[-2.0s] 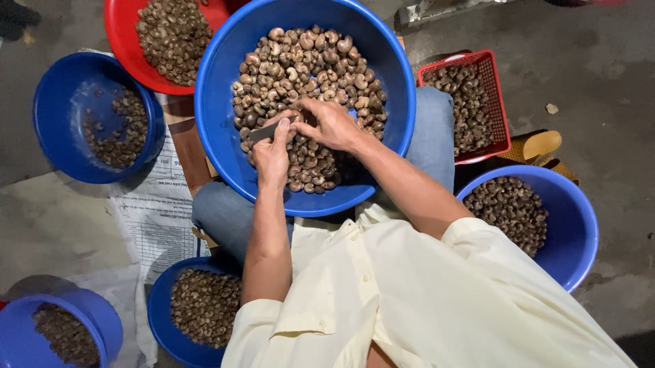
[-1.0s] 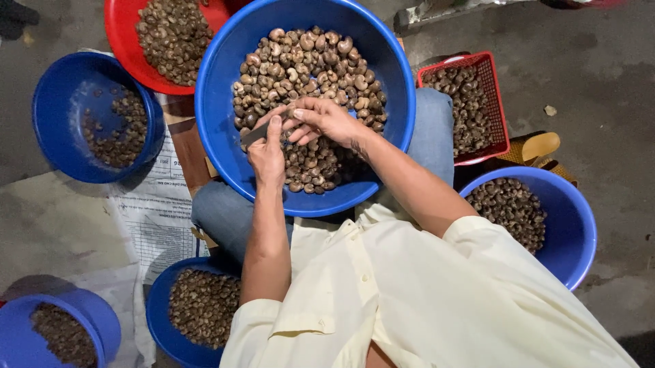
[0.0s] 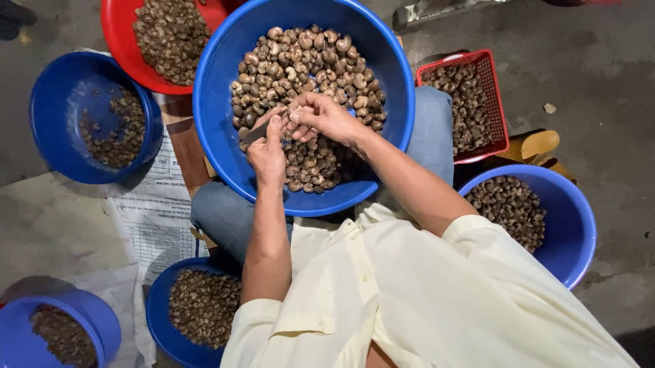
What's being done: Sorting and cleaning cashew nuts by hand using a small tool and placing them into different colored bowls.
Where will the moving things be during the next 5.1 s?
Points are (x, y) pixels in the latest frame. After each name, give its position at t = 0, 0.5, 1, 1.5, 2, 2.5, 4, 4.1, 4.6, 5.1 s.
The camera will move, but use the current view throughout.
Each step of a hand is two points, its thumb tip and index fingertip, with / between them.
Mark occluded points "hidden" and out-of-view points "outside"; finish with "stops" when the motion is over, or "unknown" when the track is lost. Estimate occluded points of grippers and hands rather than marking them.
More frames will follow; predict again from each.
small dark flat knife: (258, 133) (259, 131) (265, 128) (265, 127) (273, 129) (267, 131) stops
cashew nut: (292, 117) (446, 86) hidden hidden hidden hidden hidden hidden hidden hidden
left hand: (276, 118)/(280, 109) (277, 120)/(281, 112) (282, 118)/(286, 112) (282, 119)/(286, 113) (289, 120)/(294, 114) (284, 119)/(288, 113) stops
right hand: (295, 114)/(291, 106) (438, 96)/(446, 85) (489, 177)/(498, 177) (349, 89)/(342, 74) (328, 97)/(325, 90) (301, 112)/(295, 102) (292, 124)/(291, 107) (292, 123)/(292, 106) (297, 123)/(292, 105) (298, 123)/(291, 103)

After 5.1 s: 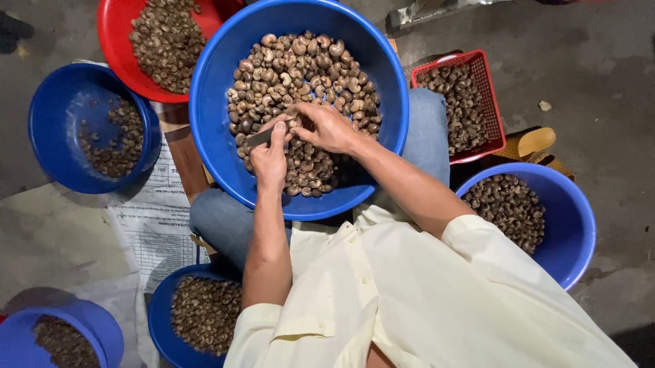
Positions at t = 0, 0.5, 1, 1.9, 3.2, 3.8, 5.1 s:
small dark flat knife: (262, 137) (265, 137) (263, 137) (269, 134) (277, 138) (264, 136) (263, 139)
left hand: (280, 124)/(285, 117) (285, 126)/(288, 118) (280, 123)/(284, 115) (284, 124)/(290, 118) (293, 133)/(297, 127) (281, 125)/(288, 119) (283, 126)/(288, 121)
right hand: (296, 127)/(290, 108) (299, 128)/(296, 119) (298, 115)/(295, 114) (483, 182)/(487, 179) (331, 92)/(331, 88) (300, 120)/(296, 109) (298, 129)/(294, 114)

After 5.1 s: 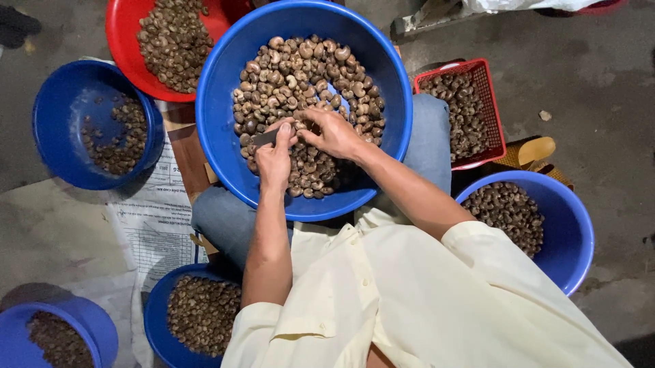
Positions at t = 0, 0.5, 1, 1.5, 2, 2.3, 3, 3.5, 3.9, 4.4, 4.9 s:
cashew nut: (298, 127) (298, 127) (297, 125) (298, 126) (298, 123) (298, 122) (295, 126) (296, 127) (296, 127) (292, 126) (448, 112)
right hand: (302, 130)/(299, 115) (303, 131)/(297, 114) (300, 129)/(295, 116) (300, 129)/(297, 120) (301, 127)/(298, 120) (302, 125)/(298, 117) (301, 126)/(298, 120) (301, 129)/(299, 117) (299, 129)/(299, 112) (300, 129)/(304, 118) (444, 116)/(450, 111)

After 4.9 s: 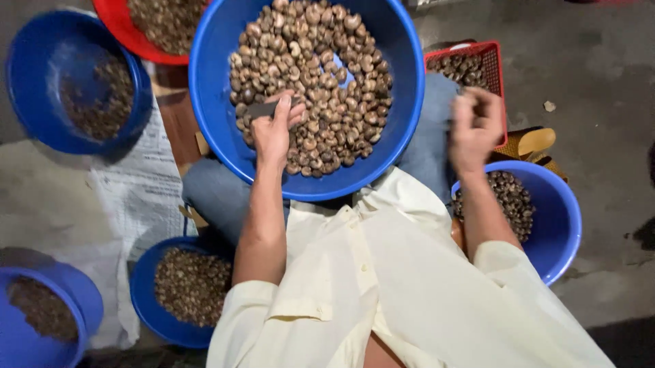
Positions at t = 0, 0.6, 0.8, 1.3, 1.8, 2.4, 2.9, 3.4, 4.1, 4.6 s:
cashew nut: hidden hidden hidden hidden (322, 72) (302, 95) (302, 97) stops
right hand: (457, 98)/(464, 93) (493, 177)/(499, 173) (481, 117)/(486, 110) (343, 68)/(342, 64) (325, 78)/(327, 70) (304, 102)/(303, 84) (302, 104)/(304, 85) (303, 105)/(305, 91) (304, 105)/(309, 96) (305, 103)/(312, 97)

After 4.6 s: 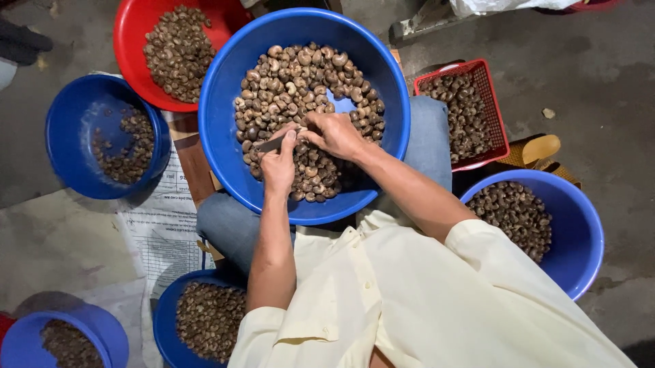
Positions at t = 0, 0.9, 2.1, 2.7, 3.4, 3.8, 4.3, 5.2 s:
cashew nut: (301, 132) (299, 130) (298, 133) (303, 134) (422, 118) hidden hidden hidden
right hand: (304, 134)/(310, 128) (304, 132)/(302, 121) (302, 138)/(305, 129) (305, 140)/(309, 130) (413, 121)/(421, 107) (493, 187)/(503, 186) (427, 112)/(429, 101) (356, 95)/(354, 83)

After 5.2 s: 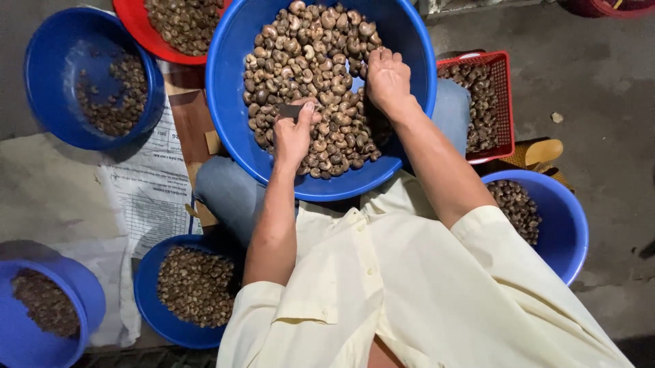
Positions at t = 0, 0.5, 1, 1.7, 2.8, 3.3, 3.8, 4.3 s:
cashew nut: hidden (323, 88) (317, 93) (317, 98) (315, 108) stops
right hand: (379, 69)/(378, 56) (330, 85)/(328, 77) (322, 96)/(315, 78) (323, 100)/(314, 83) (319, 109)/(315, 90) stops

